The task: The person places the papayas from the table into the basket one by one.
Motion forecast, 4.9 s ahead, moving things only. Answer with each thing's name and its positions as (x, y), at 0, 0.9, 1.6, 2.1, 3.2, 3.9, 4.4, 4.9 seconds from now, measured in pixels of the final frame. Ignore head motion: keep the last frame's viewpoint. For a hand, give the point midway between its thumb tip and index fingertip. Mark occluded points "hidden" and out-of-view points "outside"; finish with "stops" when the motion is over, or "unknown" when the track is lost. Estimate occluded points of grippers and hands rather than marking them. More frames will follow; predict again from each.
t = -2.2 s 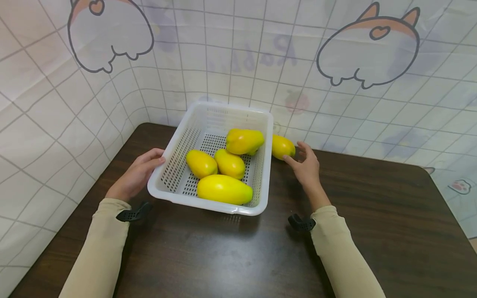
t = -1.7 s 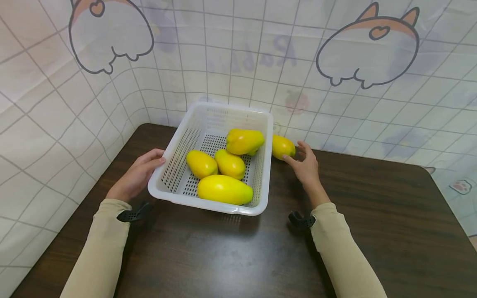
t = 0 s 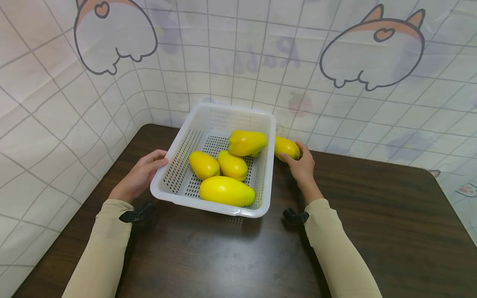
yellow papaya with green tip: (286, 149) (292, 145) (298, 136) (291, 132) (274, 136) (264, 135) (259, 135) (249, 139)
right hand: (287, 148) (295, 144) (303, 135) (299, 131) (279, 132) (269, 132) (259, 131) (250, 137)

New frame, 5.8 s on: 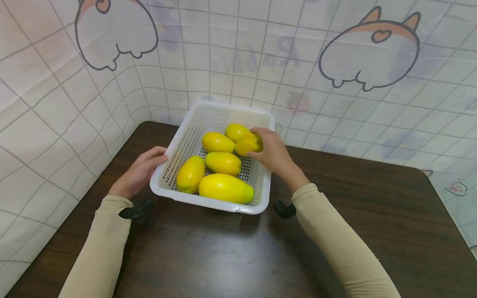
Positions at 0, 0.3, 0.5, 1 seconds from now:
yellow papaya with green tip: (248, 144) (247, 156) stops

